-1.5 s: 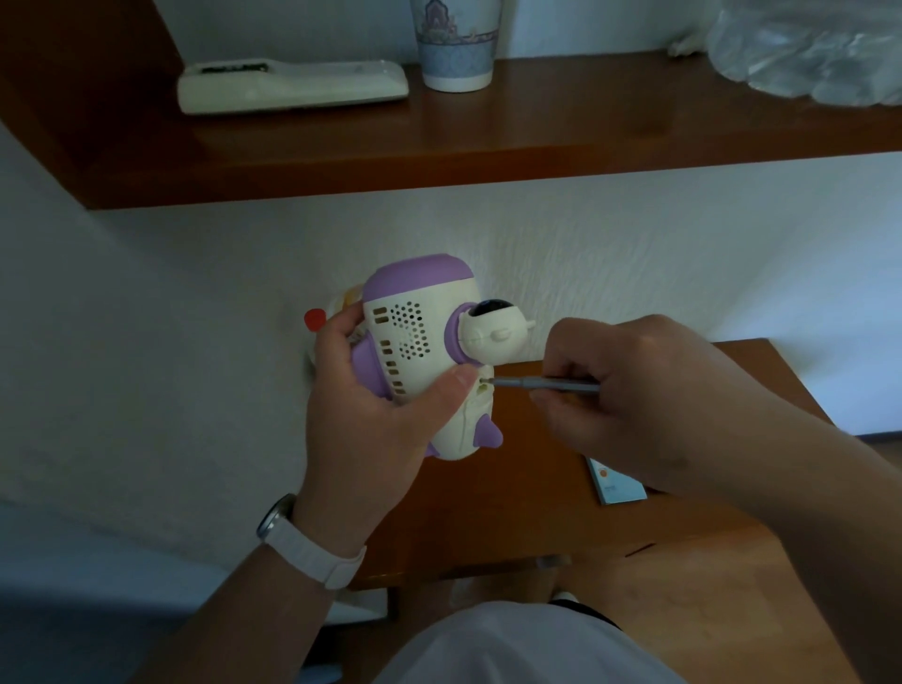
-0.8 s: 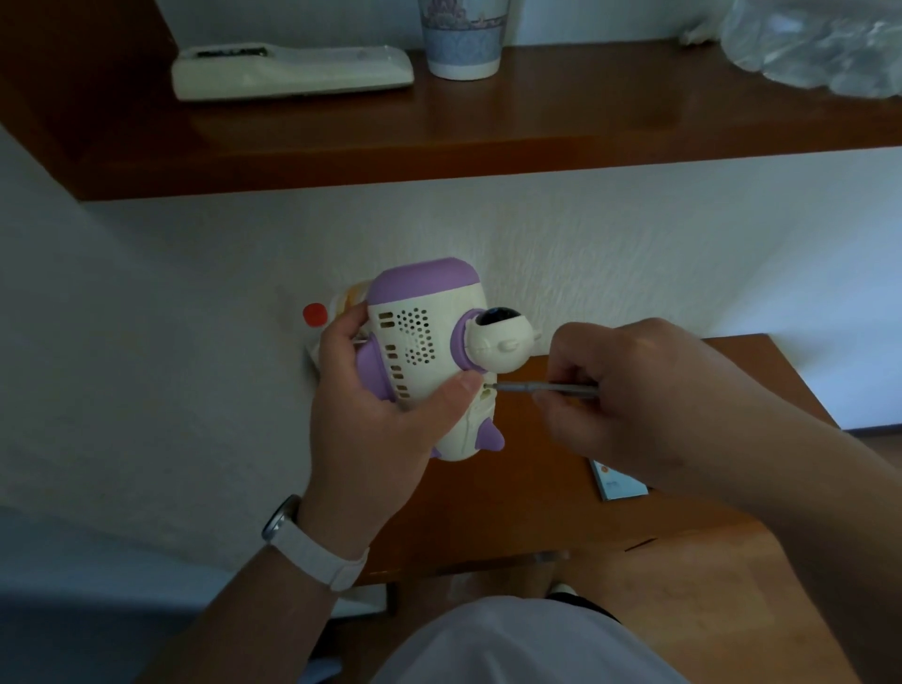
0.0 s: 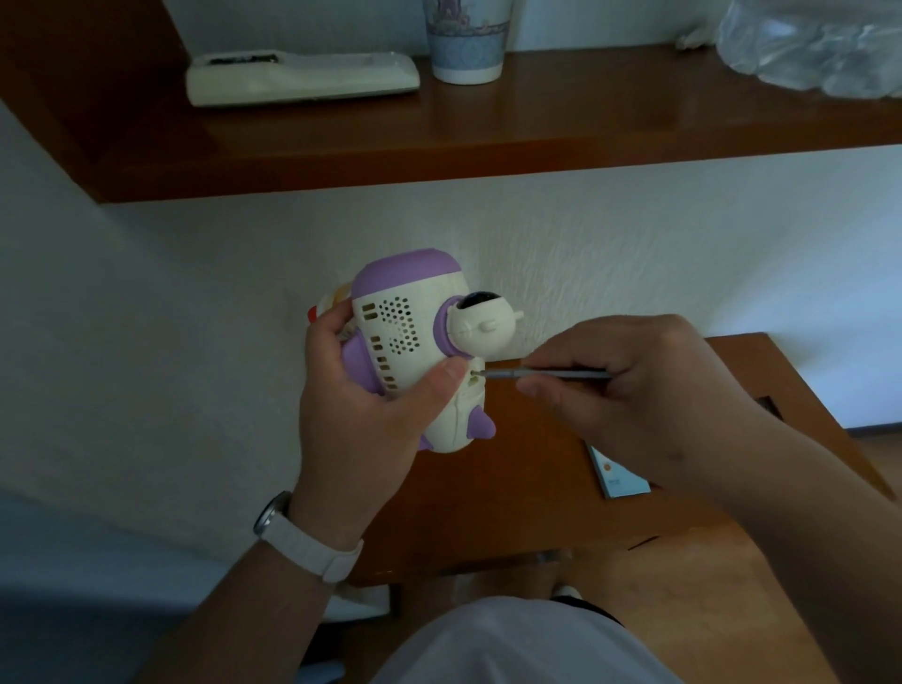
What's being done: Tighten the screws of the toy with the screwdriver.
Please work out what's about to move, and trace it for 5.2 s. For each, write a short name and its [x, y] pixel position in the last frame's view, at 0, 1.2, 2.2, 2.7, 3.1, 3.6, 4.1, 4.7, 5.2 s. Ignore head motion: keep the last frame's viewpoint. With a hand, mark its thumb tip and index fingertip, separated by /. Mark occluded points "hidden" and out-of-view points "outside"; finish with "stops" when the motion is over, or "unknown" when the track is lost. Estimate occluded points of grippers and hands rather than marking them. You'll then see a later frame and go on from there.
white and purple toy airplane: [419, 348] [451, 377] [423, 396] [423, 403] [428, 400] [445, 406] [459, 409] [467, 417] [483, 438]
silver screwdriver: [557, 374] [588, 401] [551, 415] [543, 418] [546, 421] [556, 425] [570, 427] [575, 436] [564, 449]
small screwdriver bit: [481, 374] [508, 404] [480, 415] [476, 421] [481, 419] [495, 422] [509, 424] [516, 433] [536, 439]
left hand: [460, 370]/[374, 296] [491, 399]/[398, 318] [459, 411]/[385, 340] [456, 416]/[383, 349] [457, 412]/[392, 353] [472, 416]/[410, 357] [484, 420]/[421, 361] [492, 426]/[425, 366] [492, 436]/[454, 399]
right hand: [527, 374]/[516, 378] [553, 398]/[564, 401] [522, 411]/[541, 426] [505, 417]/[526, 421] [515, 422]/[539, 440] [525, 422]/[539, 438] [538, 432]/[548, 433] [546, 428]/[568, 450] [568, 456]/[575, 472]

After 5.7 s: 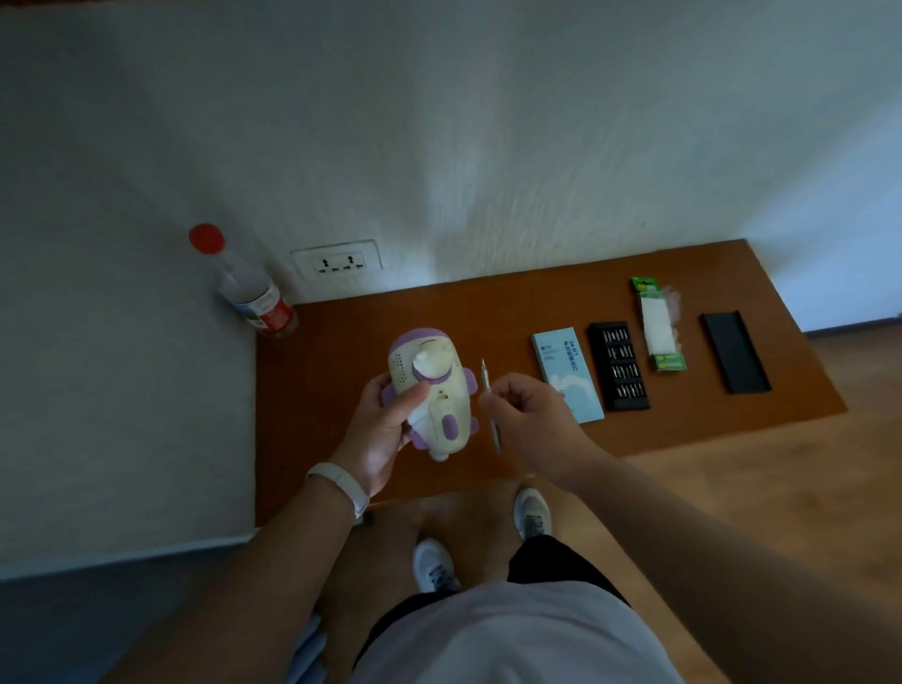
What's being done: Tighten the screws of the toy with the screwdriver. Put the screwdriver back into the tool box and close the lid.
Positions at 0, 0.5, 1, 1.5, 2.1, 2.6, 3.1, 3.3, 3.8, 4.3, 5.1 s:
white and purple toy airplane: [431, 392] [443, 375] stops
silver screwdriver: [492, 412] [483, 395] [483, 394] [484, 399] [478, 398] [500, 368] [580, 370] [630, 358] [711, 358] [643, 374] [607, 354]
small screwdriver bit: [483, 365] [484, 354] [483, 352] [485, 359] [489, 350] [514, 340] hidden hidden hidden [703, 333] [631, 349]
left hand: [432, 387]/[412, 371] [447, 369]/[430, 357] [434, 373]/[428, 363] [436, 371]/[423, 363] [394, 374]/[393, 360] [496, 397]/[496, 393] [571, 390]/[576, 381] [619, 374]/[629, 373] [702, 377]/[732, 376] [649, 375]/[650, 381] [609, 355]/[600, 359]
right hand: [482, 392]/[486, 411] [477, 374]/[479, 390] [476, 374]/[479, 391] [478, 382]/[480, 398] [473, 378]/[477, 396] [486, 376]/[491, 391] [600, 340]/[592, 351] [656, 339]/[648, 345] [723, 339]/[719, 342] [704, 338]/[703, 342] [636, 347]/[633, 355]

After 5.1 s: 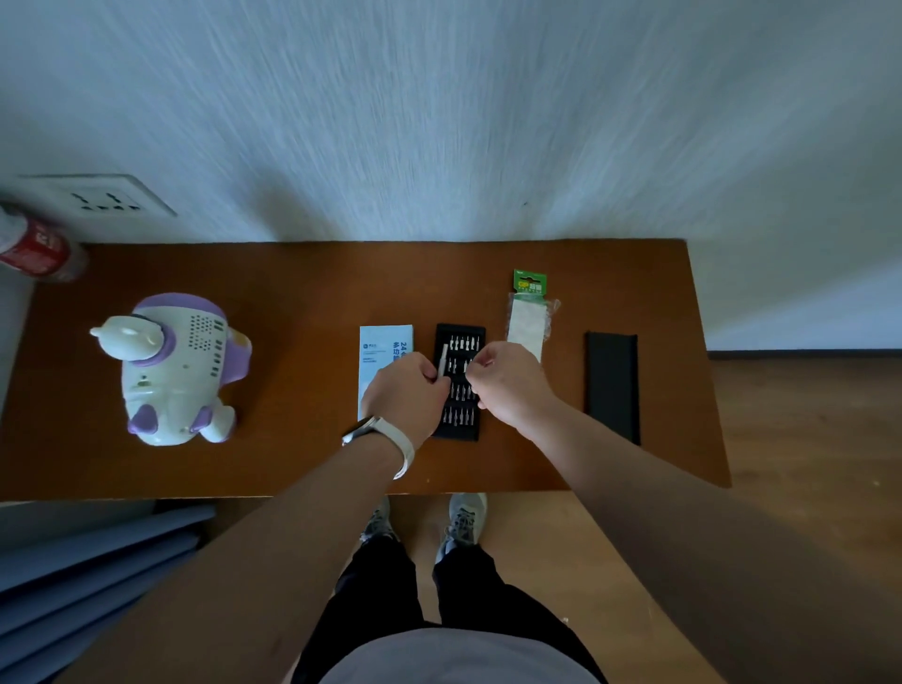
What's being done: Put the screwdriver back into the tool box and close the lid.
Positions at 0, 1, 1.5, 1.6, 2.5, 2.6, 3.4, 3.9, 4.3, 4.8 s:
silver screwdriver: [443, 365] [441, 368] [441, 368] [442, 369] [440, 374] [440, 370] [454, 357] [457, 361] [436, 326] [375, 269]
black tool box tray with bits: [458, 381] [458, 381] [458, 381] [458, 381] [458, 381] [458, 381] [469, 378] [471, 373] [467, 335] [411, 288]
black tool box lid: [612, 385] [612, 385] [612, 385] [612, 385] [612, 385] [612, 385] [613, 370] [609, 369] [550, 353] [508, 350]
left hand: [441, 368]/[431, 371] [436, 376]/[437, 376] [433, 376]/[436, 375] [433, 376]/[436, 374] [454, 376]/[433, 374] [464, 376]/[433, 376] [488, 383]/[441, 363] [477, 368]/[464, 362] [471, 324]/[472, 305] [417, 276]/[420, 254]
right hand: [473, 364]/[467, 374] [457, 355]/[464, 369] [463, 361]/[466, 373] [463, 362]/[467, 374] [477, 368]/[483, 372] [505, 374]/[508, 381] [593, 402]/[635, 390] [608, 396]/[615, 395] [570, 391]/[553, 334] [473, 389]/[493, 293]

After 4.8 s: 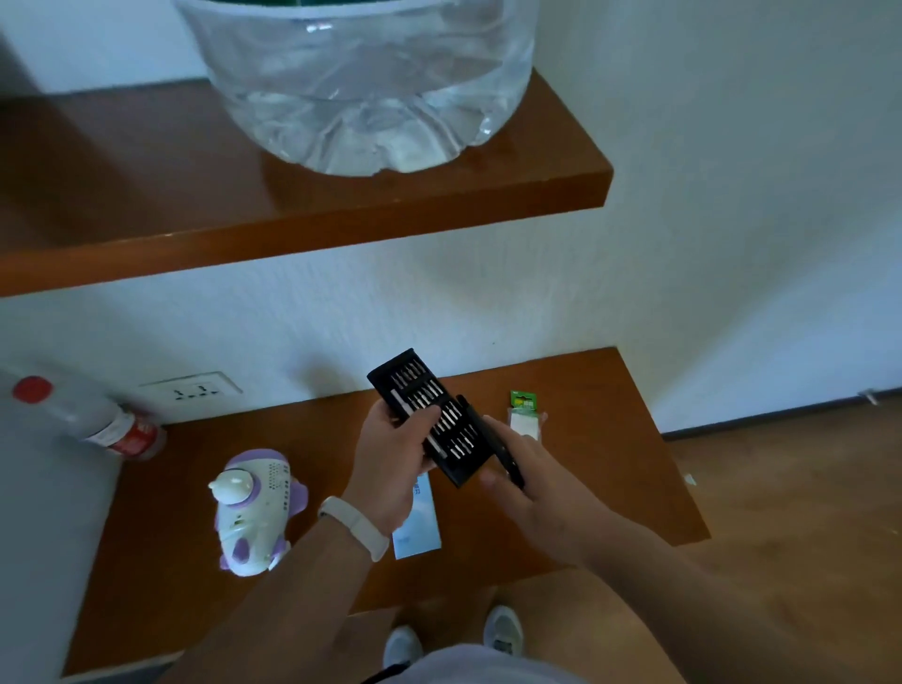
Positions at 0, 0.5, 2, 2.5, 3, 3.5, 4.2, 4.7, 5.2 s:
silver screwdriver: [404, 408] [360, 388] [367, 412] [407, 454] [418, 469] hidden hidden hidden hidden
black tool box tray with bits: [430, 416] [381, 390] [378, 394] [402, 431] [415, 445] [470, 459] [440, 463] [406, 489] [404, 497]
black tool box lid: [496, 444] [461, 443] [453, 434] [491, 447] [510, 460] [475, 460] [440, 463] [405, 488] [403, 497]
light blue cardboard box: [419, 519] [419, 519] [419, 519] [419, 519] [419, 519] [419, 519] [419, 519] [419, 519] [379, 468]
left hand: [432, 408]/[431, 394] [393, 389]/[393, 377] [408, 408]/[403, 383] [374, 417]/[370, 381] [384, 421]/[383, 395] [445, 445]/[420, 412] [406, 435]/[387, 409] [400, 484]/[406, 470] [398, 493]/[398, 496]
right hand: [479, 470]/[480, 410] [453, 479]/[463, 402] [445, 472]/[445, 389] [496, 462]/[515, 392] [535, 439]/[542, 423] [499, 442]/[510, 426] [471, 458]/[473, 467] [421, 499]/[433, 508] [415, 503]/[428, 510]

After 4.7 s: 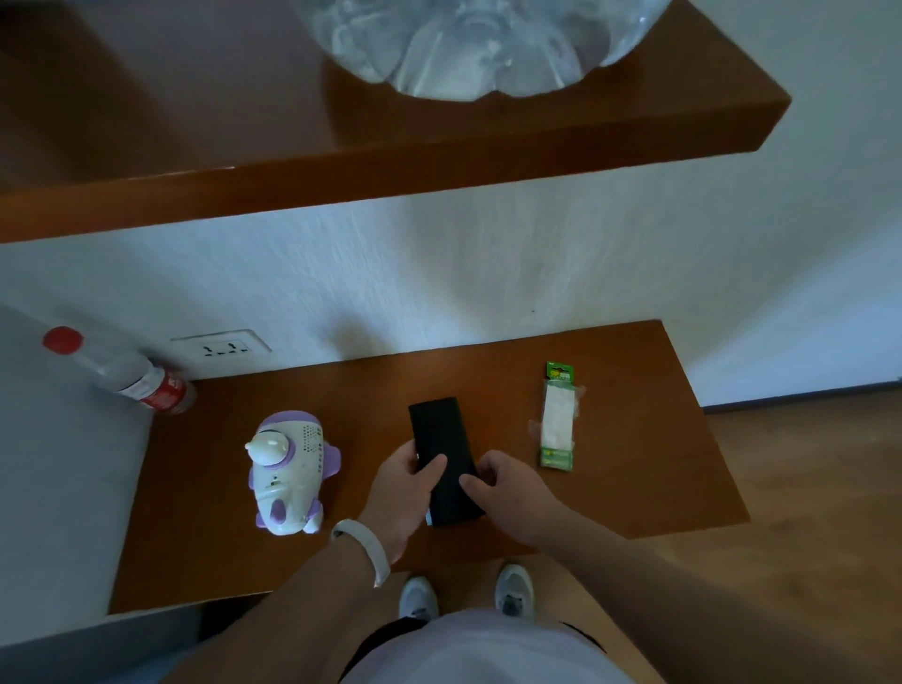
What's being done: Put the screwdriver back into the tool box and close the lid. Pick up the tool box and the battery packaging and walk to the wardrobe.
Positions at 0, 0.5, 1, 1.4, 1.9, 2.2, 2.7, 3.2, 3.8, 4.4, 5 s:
black tool box tray with bits: [444, 460] [438, 467] [440, 468] [445, 468] [458, 453] [477, 440] [480, 441] [461, 441] [453, 438] [551, 468] outside
black tool box lid: [444, 460] [438, 467] [440, 468] [445, 468] [458, 453] [477, 440] [480, 441] [461, 441] [453, 438] [551, 468] outside
light blue cardboard box: [428, 516] [411, 433] [414, 438] [422, 433] [437, 419] [459, 407] [471, 409] [446, 410] [401, 419] [523, 474] outside
green and white battery packaging: [558, 416] [558, 416] [558, 416] [558, 416] [558, 416] [558, 416] [554, 412] [537, 415] [541, 424] [665, 500] outside
left hand: [439, 455]/[445, 441] [433, 463]/[432, 465] [437, 464]/[419, 466] [437, 468]/[431, 460] [454, 454]/[434, 443] [473, 440]/[458, 421] [474, 441]/[462, 420] [456, 441]/[445, 421] [445, 438]/[439, 415] [543, 469]/[537, 438] outside
right hand: [461, 471]/[472, 481] [449, 473]/[462, 481] [450, 473]/[459, 465] [454, 474]/[460, 469] [470, 462]/[475, 451] [533, 450]/[538, 442] [534, 441]/[573, 443] [533, 452]/[561, 447] [528, 461]/[533, 466] [633, 529]/[633, 536] outside

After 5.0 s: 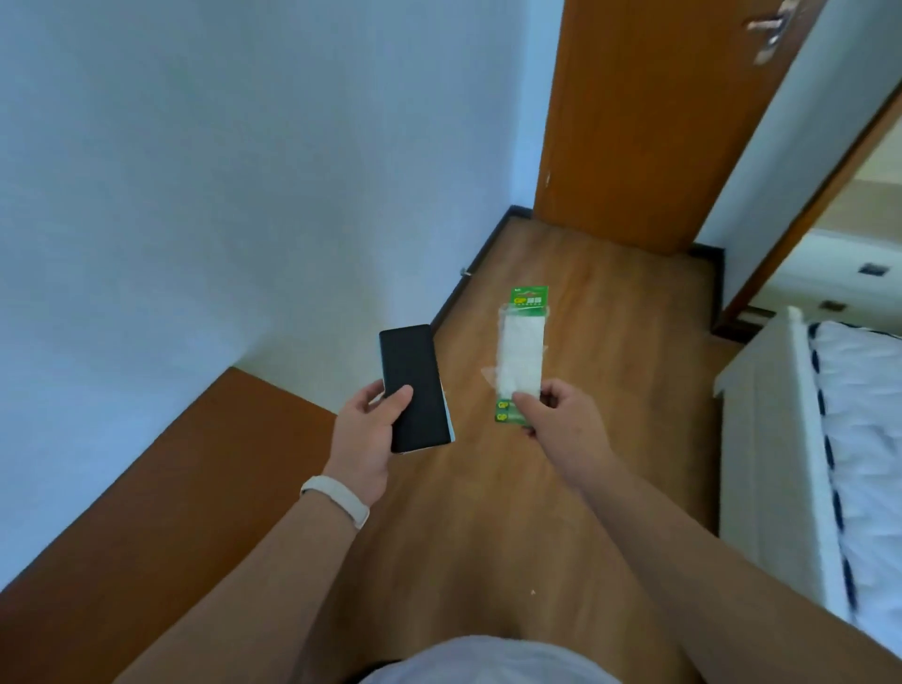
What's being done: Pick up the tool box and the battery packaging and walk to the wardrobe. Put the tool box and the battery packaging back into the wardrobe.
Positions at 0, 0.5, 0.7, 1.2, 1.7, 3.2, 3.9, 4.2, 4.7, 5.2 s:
black tool box tray with bits: [414, 388] [564, 323] [573, 296] [592, 220] [662, 186] [840, 105] outside outside outside outside
black tool box lid: [414, 388] [564, 323] [573, 296] [592, 220] [662, 186] [840, 105] outside outside outside outside
light blue cardboard box: [448, 416] [587, 356] [593, 324] [603, 244] [669, 208] [840, 118] outside outside outside outside
green and white battery packaging: [521, 355] [660, 322] [662, 290] [666, 216] [741, 180] outside outside outside outside outside
left hand: [408, 391]/[397, 380] [561, 320]/[548, 312] [570, 291]/[559, 285] [590, 214]/[588, 217] [659, 180]/[657, 183] [840, 98]/[840, 103] outside outside outside outside
right hand: [516, 394]/[517, 403] [648, 349]/[648, 358] [651, 315]/[651, 323] [654, 238]/[652, 250] [725, 201]/[719, 209] [890, 114]/[884, 120] outside outside outside outside

